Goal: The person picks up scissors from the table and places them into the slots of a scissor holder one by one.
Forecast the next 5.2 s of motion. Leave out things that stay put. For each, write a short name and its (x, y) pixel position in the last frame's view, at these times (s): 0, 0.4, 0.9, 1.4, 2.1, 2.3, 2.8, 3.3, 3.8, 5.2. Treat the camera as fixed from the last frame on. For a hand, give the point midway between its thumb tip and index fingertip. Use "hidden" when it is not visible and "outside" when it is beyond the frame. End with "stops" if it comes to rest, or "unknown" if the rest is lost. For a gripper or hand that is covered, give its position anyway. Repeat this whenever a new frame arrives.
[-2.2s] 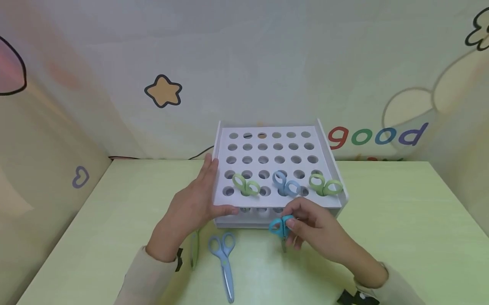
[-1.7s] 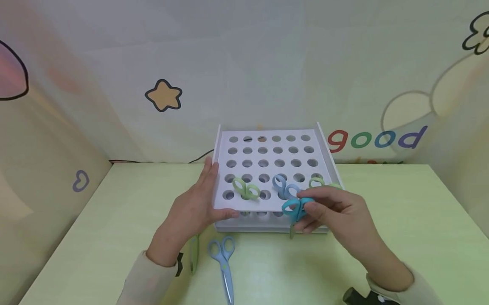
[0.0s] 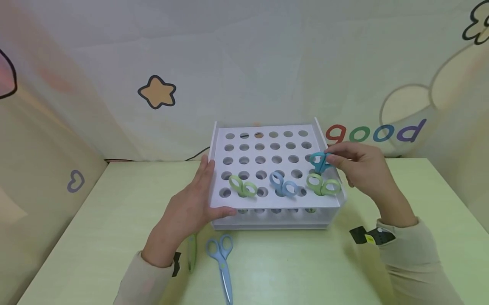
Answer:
light blue scissors: (222, 264) (222, 264) (222, 264) (222, 264) (222, 264) (222, 264) (222, 264) (222, 264) (222, 264) (241, 266)
right hand: (323, 155) (320, 161) (319, 162) (317, 163) (310, 169) (281, 195) (241, 228) (234, 235) (229, 241) (250, 244)

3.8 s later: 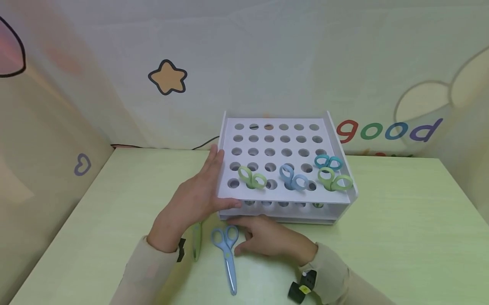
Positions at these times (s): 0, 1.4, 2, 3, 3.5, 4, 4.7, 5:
light blue scissors: (228, 254) (248, 258) (293, 205) (300, 148) (292, 159) (290, 163) stops
right hand: (234, 232) (256, 237) (303, 184) (310, 134) (300, 146) (297, 153) (329, 140) (329, 155)

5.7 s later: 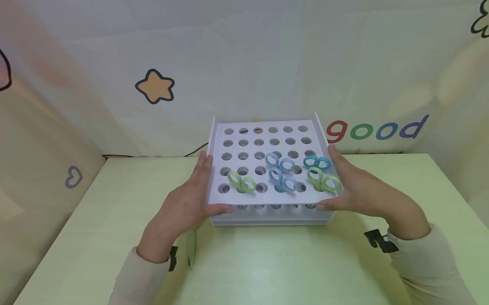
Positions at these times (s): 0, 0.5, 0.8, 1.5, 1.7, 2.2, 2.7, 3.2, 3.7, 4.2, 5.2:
light green scissors: (191, 237) (191, 237) (191, 237) (191, 235) (190, 238) (191, 230) (182, 227) (177, 228) (177, 225) (174, 209) (175, 191)
left hand: (225, 181) (207, 165) (192, 185) (196, 215) (194, 217) (191, 214) (185, 206) (180, 207) (180, 205) (174, 192) (172, 174)

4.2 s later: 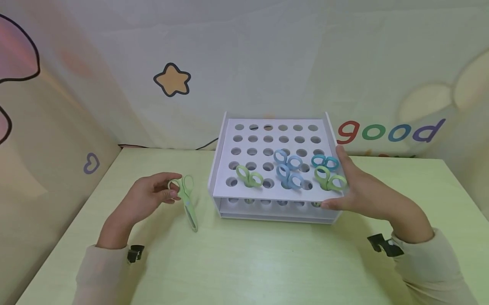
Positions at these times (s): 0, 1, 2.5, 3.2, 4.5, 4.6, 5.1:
light green scissors: (186, 199) (190, 181) (197, 136) (231, 137) (252, 164) stops
left hand: (185, 183) (185, 166) (188, 121) (223, 125) (248, 152) (249, 154) (248, 158)

